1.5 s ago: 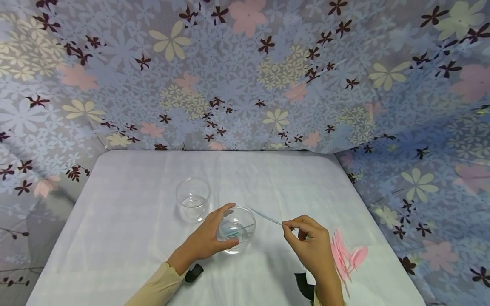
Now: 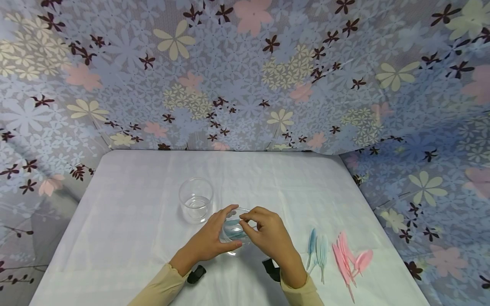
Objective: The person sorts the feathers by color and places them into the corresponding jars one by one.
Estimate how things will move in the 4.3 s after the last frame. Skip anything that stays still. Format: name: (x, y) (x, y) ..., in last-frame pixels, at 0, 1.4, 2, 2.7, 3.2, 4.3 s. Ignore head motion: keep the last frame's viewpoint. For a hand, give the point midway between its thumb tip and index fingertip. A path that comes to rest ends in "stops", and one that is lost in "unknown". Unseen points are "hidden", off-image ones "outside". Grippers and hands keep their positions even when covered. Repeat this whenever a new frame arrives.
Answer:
right hand: (246, 221) (241, 223) (284, 224) (338, 255) (332, 267) (329, 273)

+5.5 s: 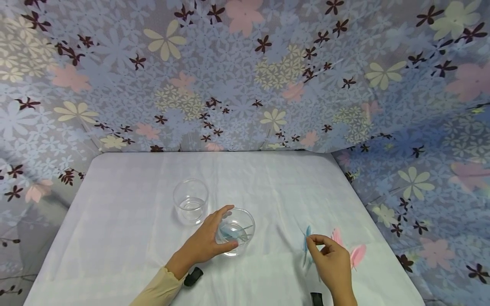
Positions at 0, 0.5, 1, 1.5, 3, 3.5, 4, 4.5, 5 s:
light blue feather: (301, 228) (291, 225) (274, 221) (256, 223) (227, 231) stops
right hand: (312, 237) (309, 235) (293, 227) (279, 226) (243, 227) (241, 228) (246, 226) (310, 243) (330, 263)

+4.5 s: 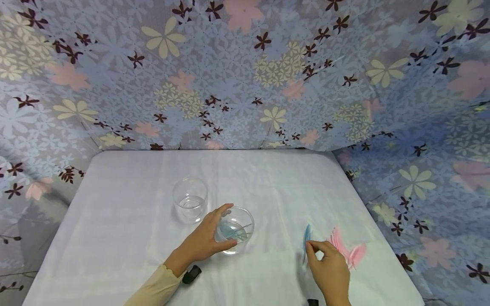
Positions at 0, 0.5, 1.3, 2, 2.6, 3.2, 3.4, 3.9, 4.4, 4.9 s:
light blue feather: (313, 249) (313, 249) (314, 251) (310, 249) (317, 248) (316, 233) (316, 225) (282, 218) (251, 225) (233, 227)
right hand: (310, 242) (329, 262) (321, 265) (321, 267) (330, 263) (330, 241) (330, 231) (300, 224) (274, 227) (259, 225)

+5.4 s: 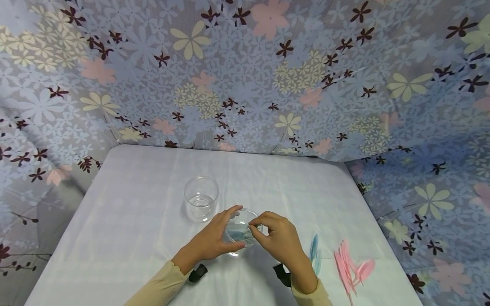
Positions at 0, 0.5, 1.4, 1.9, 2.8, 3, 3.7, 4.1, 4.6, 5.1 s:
right hand: (256, 226) (250, 228) (249, 231) (249, 229) (318, 254) (323, 265) (320, 277) stops

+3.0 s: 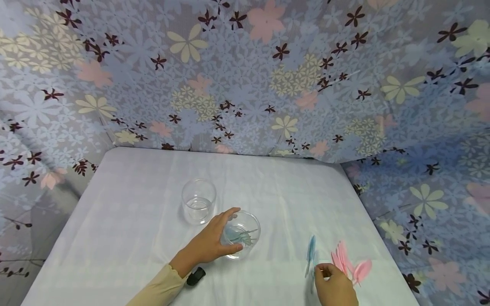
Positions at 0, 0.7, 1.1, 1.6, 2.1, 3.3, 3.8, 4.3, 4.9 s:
light blue feather: (315, 259) (315, 259) (315, 259) (316, 263) (315, 264) (314, 265) (324, 257) (320, 241) (271, 222)
right hand: (321, 266) (318, 278) (318, 280) (317, 280) (320, 281) (321, 285) (326, 278) (330, 258) (294, 231)

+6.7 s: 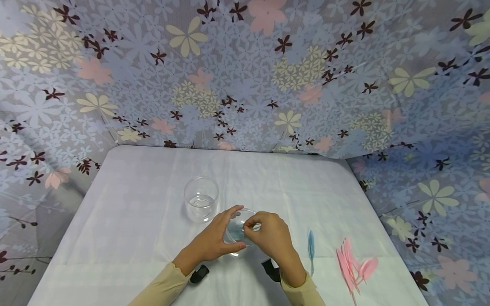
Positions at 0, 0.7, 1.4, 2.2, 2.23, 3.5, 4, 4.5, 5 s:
darker blue feather: (311, 247) (311, 247) (311, 247) (311, 245) (311, 245) (309, 243) (308, 238) (305, 235) (306, 231)
right hand: (251, 227) (250, 227) (318, 248) (319, 266) (319, 266) (326, 263) (328, 254) (327, 251) (331, 246)

